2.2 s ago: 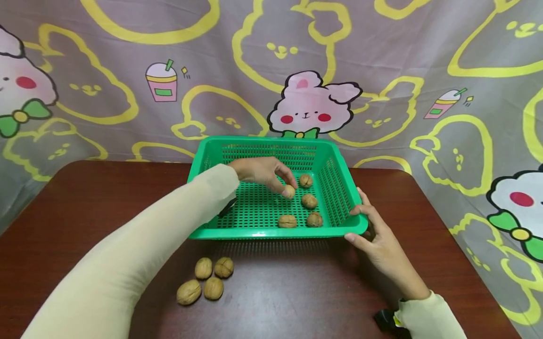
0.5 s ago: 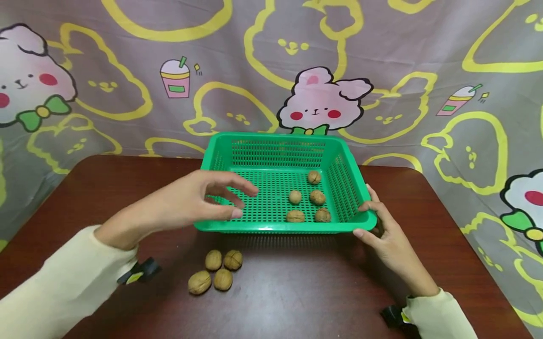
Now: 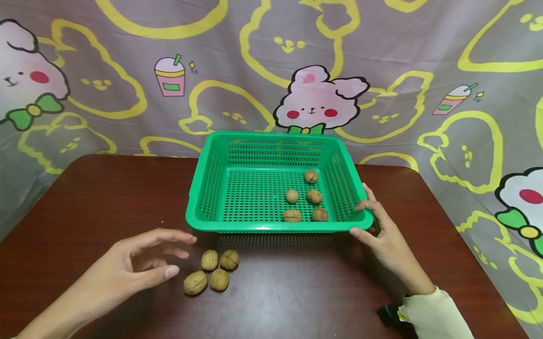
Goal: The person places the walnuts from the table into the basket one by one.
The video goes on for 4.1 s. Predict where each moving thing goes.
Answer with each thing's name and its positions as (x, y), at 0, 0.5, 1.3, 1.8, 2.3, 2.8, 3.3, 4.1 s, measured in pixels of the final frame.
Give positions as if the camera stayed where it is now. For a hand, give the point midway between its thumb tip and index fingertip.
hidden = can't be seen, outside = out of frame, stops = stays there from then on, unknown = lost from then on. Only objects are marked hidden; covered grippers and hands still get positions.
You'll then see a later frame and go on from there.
large oval walnut: (195, 282) (195, 282) (195, 282) (192, 283) (158, 255) (156, 199) (229, 157) (287, 166)
left hand: (185, 254) (185, 274) (196, 282) (194, 282) (160, 252) (158, 197) (233, 153) (290, 165)

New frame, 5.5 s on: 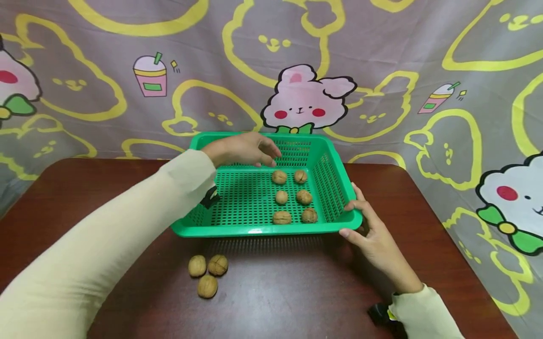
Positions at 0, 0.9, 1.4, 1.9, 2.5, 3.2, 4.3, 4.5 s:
light tan walnut: (197, 266) (197, 266) (197, 266) (197, 266) (197, 271) (188, 277) (239, 194) (256, 175)
left hand: (278, 162) (196, 247) (174, 276) (183, 272) (199, 273) (192, 274) (243, 195) (257, 179)

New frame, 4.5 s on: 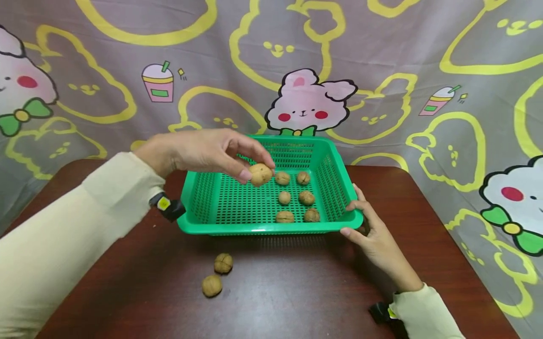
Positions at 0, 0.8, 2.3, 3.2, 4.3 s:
light tan walnut: (260, 174) (263, 207) (261, 216) stops
left hand: (261, 177) (264, 210) (237, 219) (202, 276) (220, 295)

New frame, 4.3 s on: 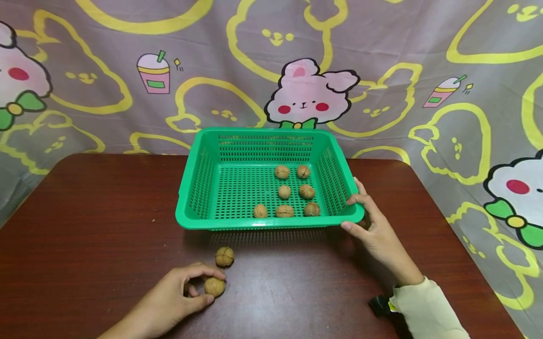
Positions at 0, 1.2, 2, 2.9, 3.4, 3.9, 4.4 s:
round tan walnut: (215, 286) (224, 219) (276, 147) (265, 187) (263, 189) stops
left hand: (219, 290) (228, 220) (277, 145) (266, 189) (265, 190) (265, 181) (264, 157)

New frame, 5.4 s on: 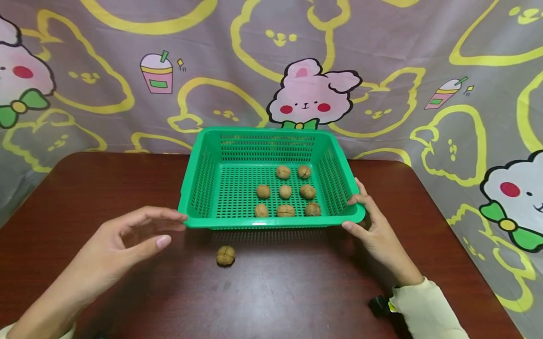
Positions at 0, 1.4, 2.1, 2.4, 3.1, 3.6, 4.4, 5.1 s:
dark brown walnut: (226, 256) (226, 256) (232, 262) (236, 270) (249, 247) (260, 167) (265, 155) (264, 173)
left hand: (177, 228) (225, 258) (239, 264) (242, 272) (256, 247) (263, 162) (267, 153) (267, 173)

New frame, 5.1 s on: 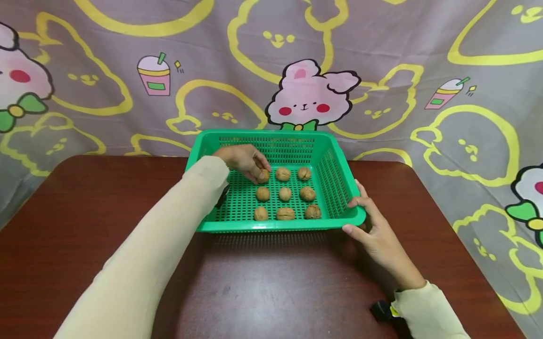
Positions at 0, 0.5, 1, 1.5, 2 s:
left hand: (266, 176) (265, 174) (262, 158) (184, 185) (150, 218)

